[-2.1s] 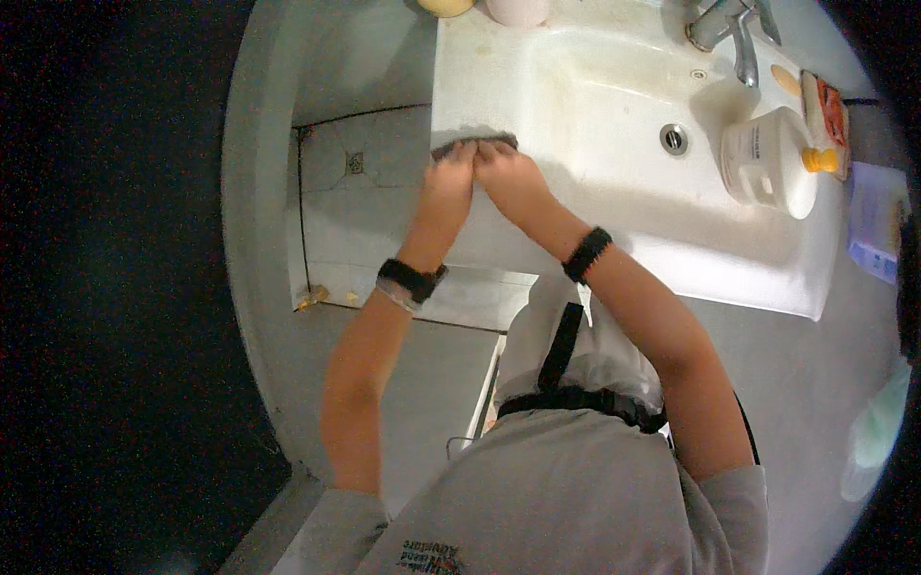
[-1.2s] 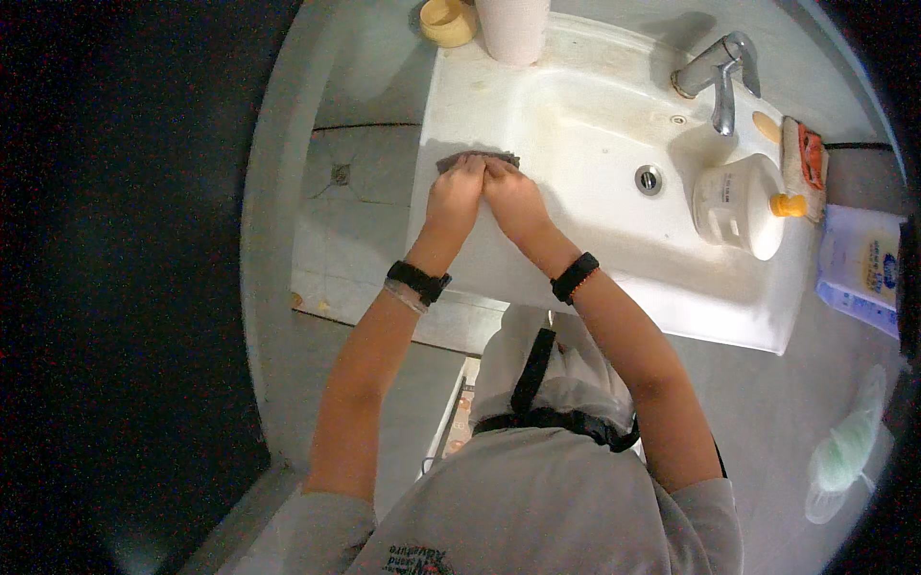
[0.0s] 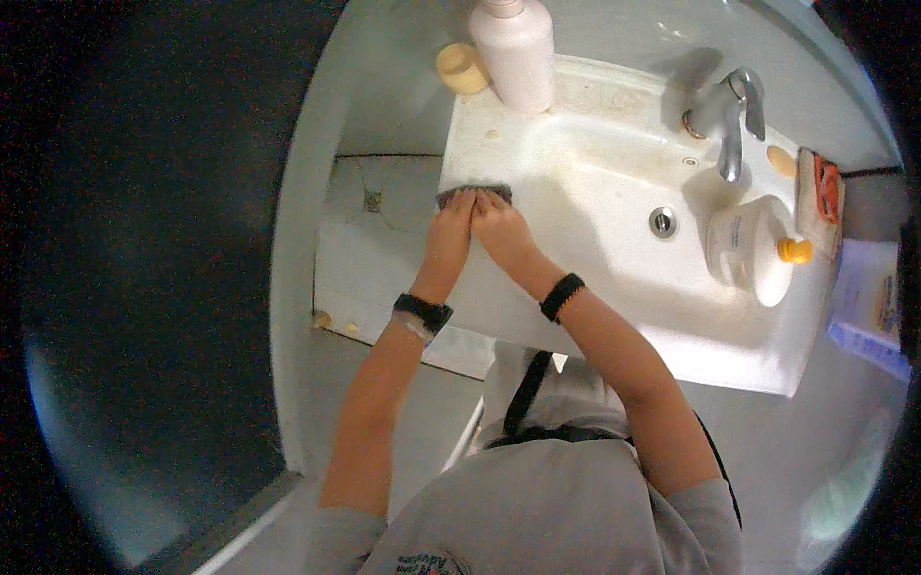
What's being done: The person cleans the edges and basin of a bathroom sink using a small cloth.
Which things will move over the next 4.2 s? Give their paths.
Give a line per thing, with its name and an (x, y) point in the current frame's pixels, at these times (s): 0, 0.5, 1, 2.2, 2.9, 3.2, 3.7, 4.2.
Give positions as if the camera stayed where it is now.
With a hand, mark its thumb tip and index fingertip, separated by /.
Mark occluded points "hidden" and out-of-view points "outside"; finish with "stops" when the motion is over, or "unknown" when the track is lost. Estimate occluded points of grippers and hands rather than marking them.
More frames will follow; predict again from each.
small gray-brown cloth: (475, 194) (457, 206) (459, 195) (469, 143) (487, 163) (492, 166) (486, 200) (491, 202)
left hand: (468, 212)/(470, 194) (446, 219)/(452, 198) (442, 210)/(454, 189) (454, 158)/(466, 139) (478, 174)/(484, 160) (480, 182)/(487, 166) (471, 210)/(480, 192) (479, 209)/(483, 195)
right hand: (480, 216)/(476, 200) (462, 228)/(458, 207) (456, 218)/(456, 196) (461, 165)/(466, 151) (487, 182)/(490, 168) (494, 190)/(496, 176) (527, 104)/(586, 55) (511, 65)/(556, 29)

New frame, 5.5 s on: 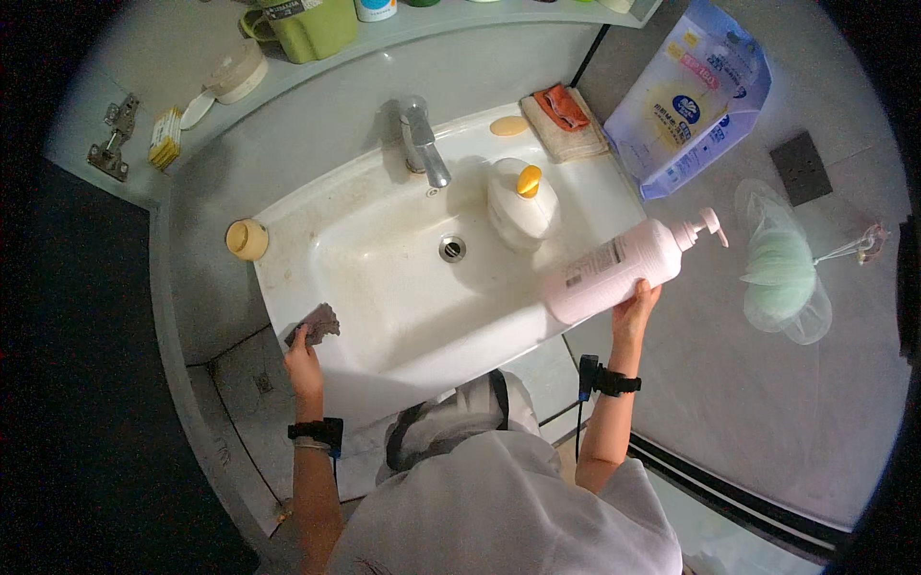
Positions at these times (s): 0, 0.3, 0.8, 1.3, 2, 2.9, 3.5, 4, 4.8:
pale pink pump bottle: (616, 270) (622, 255) (575, 199) (555, 221) stops
small yellow cup: (246, 239) (246, 239) (246, 239) (246, 239) (246, 239) (256, 236) (282, 246) (403, 315) (454, 271)
right hand: (642, 278)/(649, 255) (635, 255)/(654, 242) (570, 194)/(600, 172) (603, 211)/(605, 206) (337, 298)/(331, 289) (269, 232)/(279, 224) (307, 235)/(304, 219) (417, 272)/(410, 268) (523, 261)/(517, 255)

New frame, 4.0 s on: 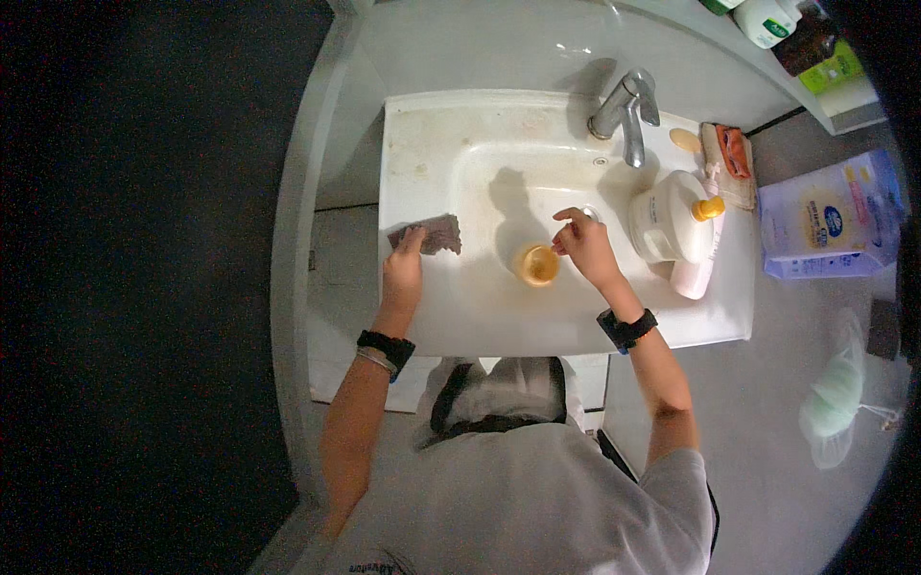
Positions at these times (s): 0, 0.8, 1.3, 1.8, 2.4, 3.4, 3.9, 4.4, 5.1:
small yellow cup: (537, 264) (594, 246) (594, 246) (584, 250) (593, 251) stops
right hand: (565, 230)/(557, 222) (652, 268)/(647, 260) (635, 213)/(635, 195) (580, 237)/(584, 230) (648, 139)/(648, 106) (612, 201)/(616, 194) (611, 164)/(606, 172) (574, 192)/(572, 191) (433, 249)/(421, 227)

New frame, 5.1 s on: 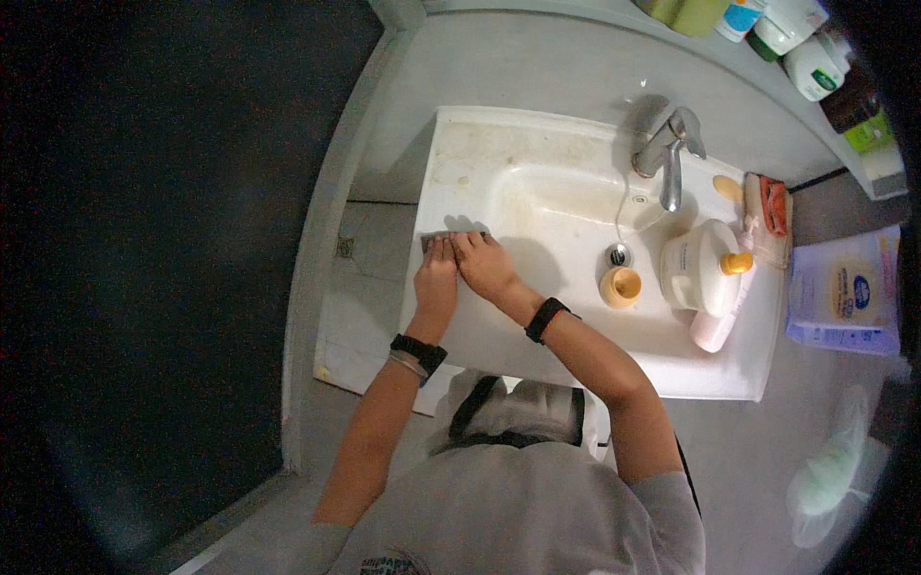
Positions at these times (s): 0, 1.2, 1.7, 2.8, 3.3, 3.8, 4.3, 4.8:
small gray-brown cloth: (453, 241) (452, 186) (444, 192) (459, 171) (462, 181) (464, 179) (467, 167) (471, 168)
left hand: (445, 259)/(444, 237) (449, 199)/(448, 184) (444, 204)/(440, 190) (466, 185)/(462, 176) (467, 198)/(461, 187) (468, 193)/(465, 183) (469, 180)/(466, 176) (475, 186)/(470, 183)
right hand: (465, 259)/(456, 236) (460, 208)/(458, 185) (453, 213)/(451, 188) (469, 190)/(470, 179) (472, 202)/(473, 188) (476, 199)/(475, 187) (476, 187)/(477, 178) (481, 192)/(483, 179)

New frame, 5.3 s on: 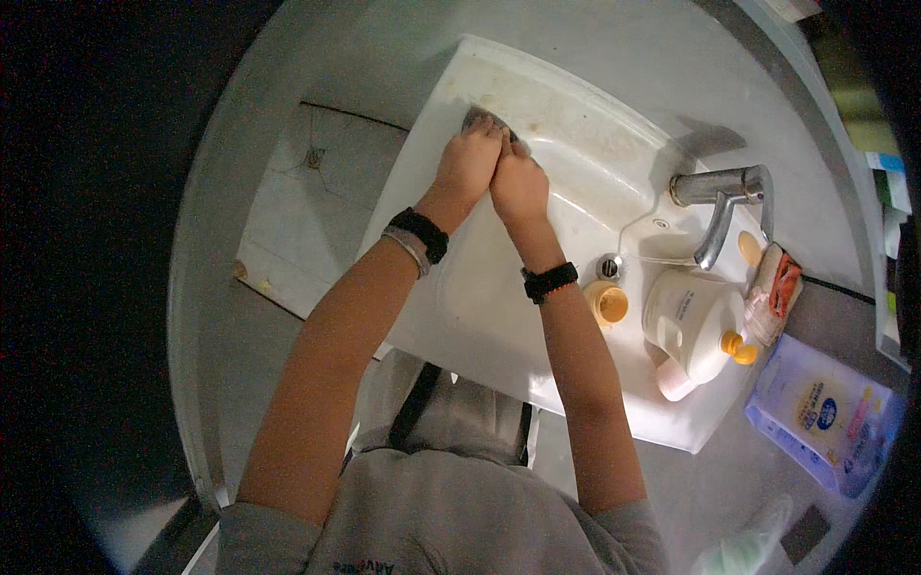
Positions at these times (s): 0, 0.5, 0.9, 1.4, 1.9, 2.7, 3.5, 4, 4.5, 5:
small gray-brown cloth: (494, 125) (467, 207) (553, 281) (662, 259) (649, 250) (628, 248) stops
left hand: (497, 140)/(495, 127) (464, 224)/(468, 208) (559, 264)/(572, 249) (576, 286)/(578, 268) (638, 250)/(636, 246) (622, 239)/(622, 228) (633, 247)/(639, 239) (633, 247)/(645, 238) (632, 247)/(641, 238) (627, 237)/(632, 226)
right hand: (499, 159)/(508, 131) (476, 240)/(480, 210) (557, 290)/(557, 271) (661, 269)/(669, 255) (646, 258)/(650, 258) (657, 263)/(658, 245) (650, 272)/(664, 246) (648, 268)/(666, 247) (651, 273)/(667, 250) (652, 271)/(658, 251)

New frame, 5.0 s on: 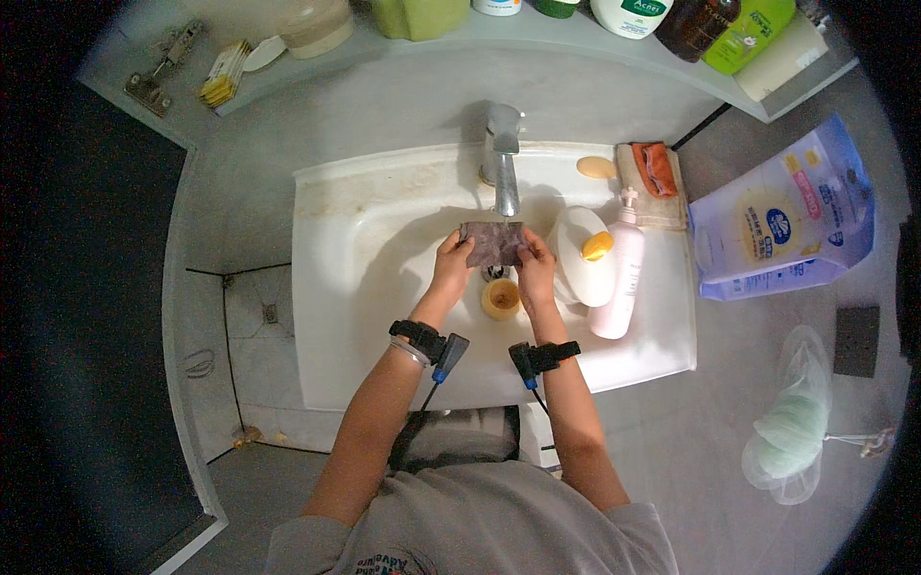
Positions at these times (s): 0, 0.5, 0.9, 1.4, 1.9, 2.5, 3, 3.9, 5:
small gray-brown cloth: (492, 243) (429, 266) (388, 278) (384, 278) (393, 278) (394, 276) (394, 283) (330, 284) (312, 254)
left hand: (474, 237)/(477, 227) (426, 244)/(435, 251) (393, 260)/(400, 261) (376, 252)/(389, 268) (387, 258)/(399, 266) (378, 272)/(377, 255) (358, 293)/(360, 286) (335, 308)/(332, 284) (316, 268)/(313, 253)
right hand: (520, 248)/(517, 230) (448, 267)/(442, 254) (462, 277)/(453, 266) (462, 271)/(452, 264) (456, 275)/(447, 267) (407, 278)/(406, 272) (403, 283)/(406, 268) (346, 296)/(341, 282) (325, 260)/(324, 254)

